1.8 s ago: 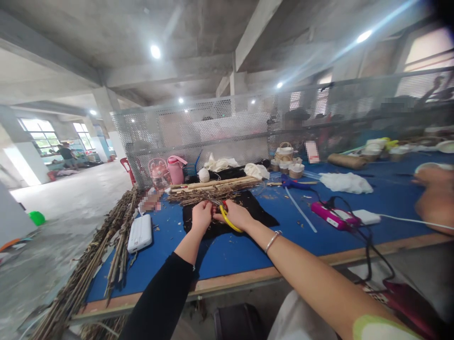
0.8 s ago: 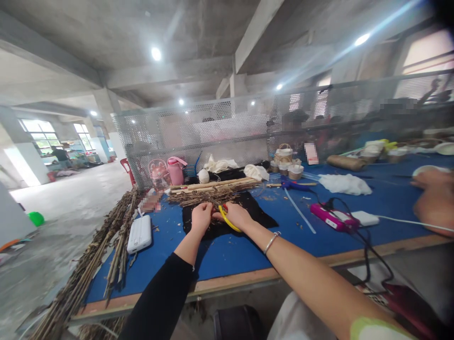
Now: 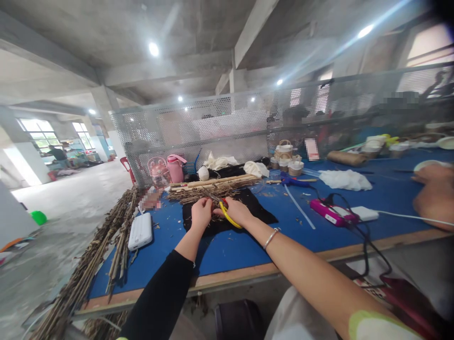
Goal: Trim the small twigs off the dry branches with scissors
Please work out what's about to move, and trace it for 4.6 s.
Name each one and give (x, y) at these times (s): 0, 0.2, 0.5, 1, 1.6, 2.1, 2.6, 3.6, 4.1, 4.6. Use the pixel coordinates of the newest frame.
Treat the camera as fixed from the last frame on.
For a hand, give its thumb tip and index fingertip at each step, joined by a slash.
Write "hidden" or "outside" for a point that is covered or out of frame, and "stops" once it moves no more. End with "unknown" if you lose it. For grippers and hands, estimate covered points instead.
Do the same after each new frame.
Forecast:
yellow-handled scissors: (221, 204) (220, 204) (219, 204) (220, 204) (220, 204) (220, 203) (220, 203) (220, 204) (225, 194) (229, 191)
left hand: (211, 200)/(214, 202) (210, 200)/(214, 202) (210, 199)/(214, 202) (208, 198)/(211, 200) (210, 199)/(213, 201) (211, 196)/(213, 197) (211, 198)/(213, 198) (210, 200)/(214, 204) (219, 210)/(221, 212) (218, 205)/(221, 210)
right hand: (215, 212)/(225, 206) (214, 213)/(224, 206) (214, 213)/(223, 205) (215, 212)/(225, 208) (214, 212)/(223, 206) (214, 210)/(221, 207) (214, 212)/(223, 204) (214, 212)/(225, 208) (220, 205)/(225, 203) (223, 203)/(226, 200)

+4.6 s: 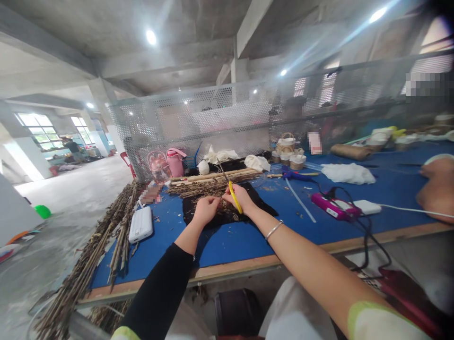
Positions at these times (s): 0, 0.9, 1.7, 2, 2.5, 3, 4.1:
yellow-handled scissors: (230, 185) (221, 197) (219, 197) (220, 197) (220, 196) (220, 198) (240, 172)
thin dry branch: (221, 198) (210, 195) (211, 194) (211, 194) (210, 194) (210, 196) (218, 185)
left hand: (219, 199)/(221, 204) (206, 190)/(209, 192) (208, 191)/(212, 192) (209, 191)/(213, 193) (205, 189)/(208, 192) (207, 192)/(211, 195) (204, 189)/(205, 191)
right hand: (224, 197)/(227, 194) (215, 207)/(223, 200) (214, 207)/(220, 197) (213, 207)/(222, 200) (213, 205)/(223, 200) (213, 208)/(221, 201) (233, 172)/(237, 182)

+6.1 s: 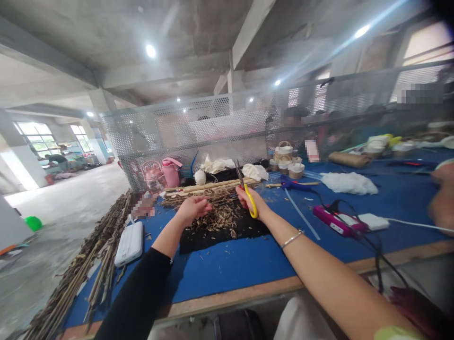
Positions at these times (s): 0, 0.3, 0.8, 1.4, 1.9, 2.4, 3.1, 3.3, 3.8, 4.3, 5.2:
yellow-handled scissors: (246, 189) (245, 189) (254, 190) (248, 191) (242, 194) (234, 200) (230, 203) stops
thin dry branch: hidden hidden hidden (239, 218) (220, 204) (223, 201) (223, 206) stops
left hand: (206, 200)/(208, 199) (219, 209)/(218, 216) (225, 222)/(222, 221) (236, 236)/(229, 233) (209, 204)/(213, 211) (229, 221)/(230, 217) (233, 223)/(231, 228) (233, 223)/(231, 227) (226, 218)/(225, 218) (230, 223)/(230, 222) (230, 223)/(229, 222)

